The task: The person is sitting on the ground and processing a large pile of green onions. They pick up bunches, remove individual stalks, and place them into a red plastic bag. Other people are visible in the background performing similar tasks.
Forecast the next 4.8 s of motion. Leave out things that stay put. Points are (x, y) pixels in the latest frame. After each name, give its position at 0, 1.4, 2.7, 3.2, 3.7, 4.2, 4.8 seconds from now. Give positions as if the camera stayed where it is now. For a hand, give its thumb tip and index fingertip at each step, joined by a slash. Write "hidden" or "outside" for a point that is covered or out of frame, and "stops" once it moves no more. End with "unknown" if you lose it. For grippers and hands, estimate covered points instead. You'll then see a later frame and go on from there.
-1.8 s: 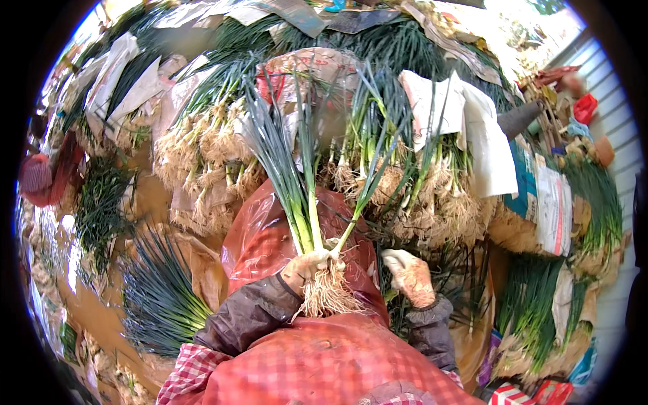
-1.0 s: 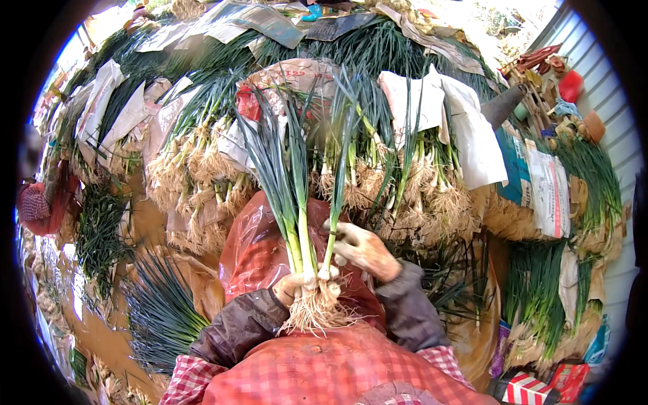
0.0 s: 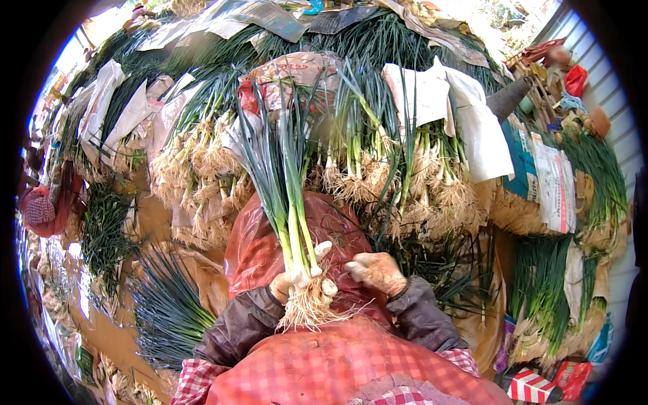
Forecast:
left hand: (295, 277)/(329, 248) (319, 272)/(333, 261) (307, 264)/(321, 249) (317, 270)/(333, 261) (307, 270)/(321, 255) (304, 267)/(328, 255) (279, 264)/(320, 242)
right hand: (353, 271)/(356, 276) (351, 214)/(344, 223) (396, 276)/(393, 270) (348, 215)/(343, 224) (363, 252)/(361, 240) (329, 263)/(326, 261) (377, 263)/(376, 270)

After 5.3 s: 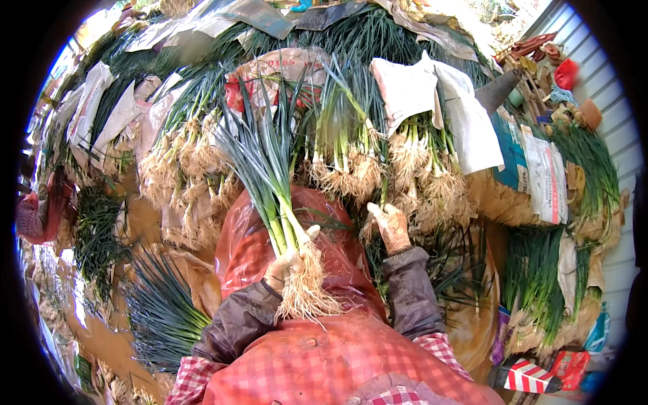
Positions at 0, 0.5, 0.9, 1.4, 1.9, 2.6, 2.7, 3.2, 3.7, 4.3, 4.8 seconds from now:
bunch of green onions: (277, 208) (283, 214) (284, 210) (287, 210) (282, 214) (259, 213) (250, 213) (262, 205) (264, 210) (285, 203) (281, 205)
single green onion stalk: hidden (382, 176) (381, 173) (369, 186) (358, 190) (278, 178) (261, 180) (281, 173) hidden hidden hidden
thin green onion stalk: (355, 104) (355, 104) (355, 104) (355, 104) (355, 104) (355, 104) (355, 104) (344, 163) hidden hidden hidden
left hand: (293, 257)/(318, 240) (301, 267)/(316, 262) (307, 267)/(326, 253) (318, 263)/(334, 254) (309, 262)/(323, 248) (267, 299)/(292, 273) (265, 289)/(290, 261) (279, 269)/(297, 251) (289, 265)/(307, 244) (303, 256)/(315, 249) (300, 263)/(313, 255)
right hand: (374, 209)/(377, 209) (316, 259)/(319, 245) (376, 212)/(376, 219) (355, 219)/(342, 233) (376, 273)/(383, 266) (291, 117)/(287, 109) (295, 113)/(298, 103) (389, 233)/(373, 239) (371, 168)/(380, 162) (343, 230)/(343, 220) (334, 240)/(333, 239)

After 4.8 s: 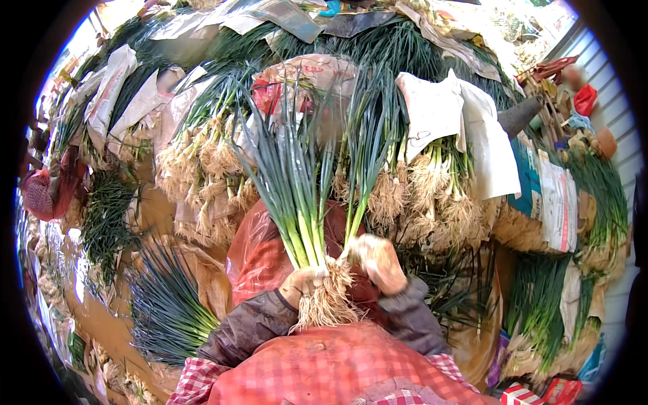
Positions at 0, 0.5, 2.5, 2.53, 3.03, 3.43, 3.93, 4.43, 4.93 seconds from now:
bunch of green onions: (305, 213) (317, 214) (300, 215) (300, 215) (301, 215) (318, 221) (291, 207) (307, 213) (306, 216)
left hand: (318, 273)/(331, 266) (342, 274)/(350, 276) (316, 274)/(333, 260) (315, 274)/(331, 259) (305, 270)/(331, 267) (320, 279)/(330, 284) (303, 271)/(326, 254) (325, 268)/(343, 262) (320, 271)/(344, 269)
right hand: (354, 254)/(353, 253) (351, 221)/(361, 223) (364, 260)/(363, 268) (370, 270)/(368, 276) (342, 285)/(335, 278) (350, 263)/(345, 261) (393, 167)/(396, 169) (374, 233)/(365, 231) (366, 240)/(354, 243)

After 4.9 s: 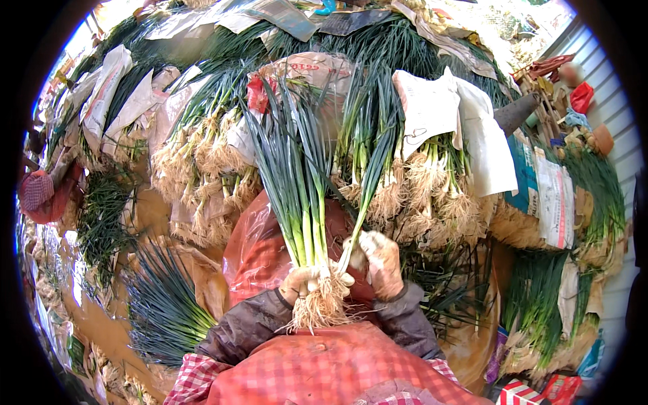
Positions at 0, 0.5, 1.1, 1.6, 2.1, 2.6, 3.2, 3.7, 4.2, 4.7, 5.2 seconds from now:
bunch of green onions: (304, 215) (299, 214) (289, 211) (296, 212) (304, 217) (309, 219) (298, 218) (314, 214) (303, 218) (303, 216) (311, 215)
left hand: (318, 270)/(342, 268) (309, 269)/(336, 267) (279, 267)/(306, 261) (294, 267)/(321, 259) (327, 273)/(338, 274) (333, 279)/(337, 275) (314, 283)/(337, 257) (321, 270)/(341, 260) (300, 269)/(331, 256) (297, 263)/(329, 260) (333, 281)/(346, 273)
right hand: (365, 239)/(352, 242) (376, 243)/(366, 251) (353, 281)/(347, 284) (331, 218)/(322, 225) (358, 250)/(361, 245) (357, 226)/(364, 227) (387, 185)/(397, 182) (348, 282)/(348, 272) (378, 214)/(368, 213) (374, 242)/(359, 253) (372, 241)/(376, 237)

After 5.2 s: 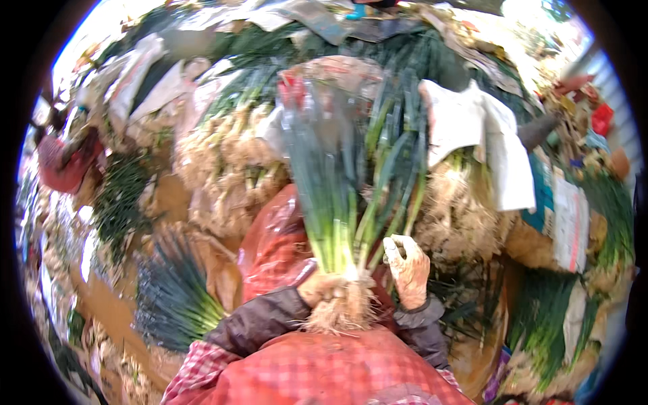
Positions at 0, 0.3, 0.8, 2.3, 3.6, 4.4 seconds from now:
bunch of green onions: (334, 215) (336, 217) (335, 221) (349, 219) (335, 208) (340, 213)
left hand: (349, 281)/(362, 276) (355, 281)/(361, 277) (344, 279)/(356, 276) (340, 277)/(360, 274) (324, 264)/(356, 236) (337, 270)/(351, 268)
right hand: (391, 246)/(396, 243) (378, 244)/(374, 248) (378, 256)/(376, 262) (398, 250)/(386, 262) (402, 192)/(407, 196) (388, 229)/(378, 234)

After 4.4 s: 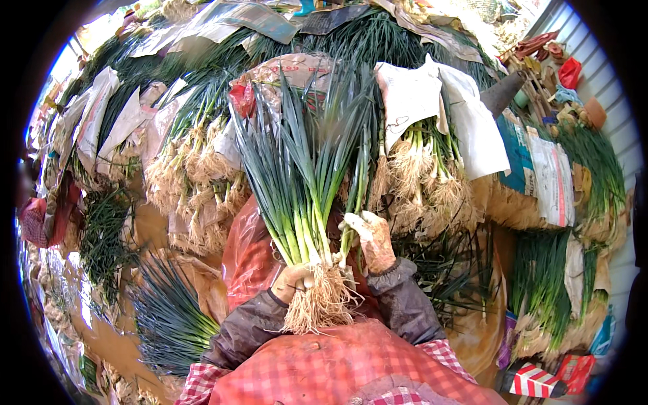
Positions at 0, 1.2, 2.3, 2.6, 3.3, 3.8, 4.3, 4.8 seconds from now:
bunch of green onions: (305, 211) (307, 214) (307, 214) (293, 222) (279, 201) (283, 205) (302, 220) (279, 241)
left hand: (312, 267)/(327, 263) (316, 272)/(330, 268) (299, 277)/(320, 266) (261, 275)/(291, 261) (252, 260)/(275, 245) (272, 259)/(290, 247) (290, 279)/(321, 261) (308, 332)/(327, 311)
right hand: (354, 218)/(347, 224) (409, 261)/(402, 263) (332, 257)/(329, 251) (368, 155)/(359, 148) (338, 293)/(315, 278) (351, 253)/(343, 239) (319, 257)/(304, 256) (316, 150)/(296, 131)

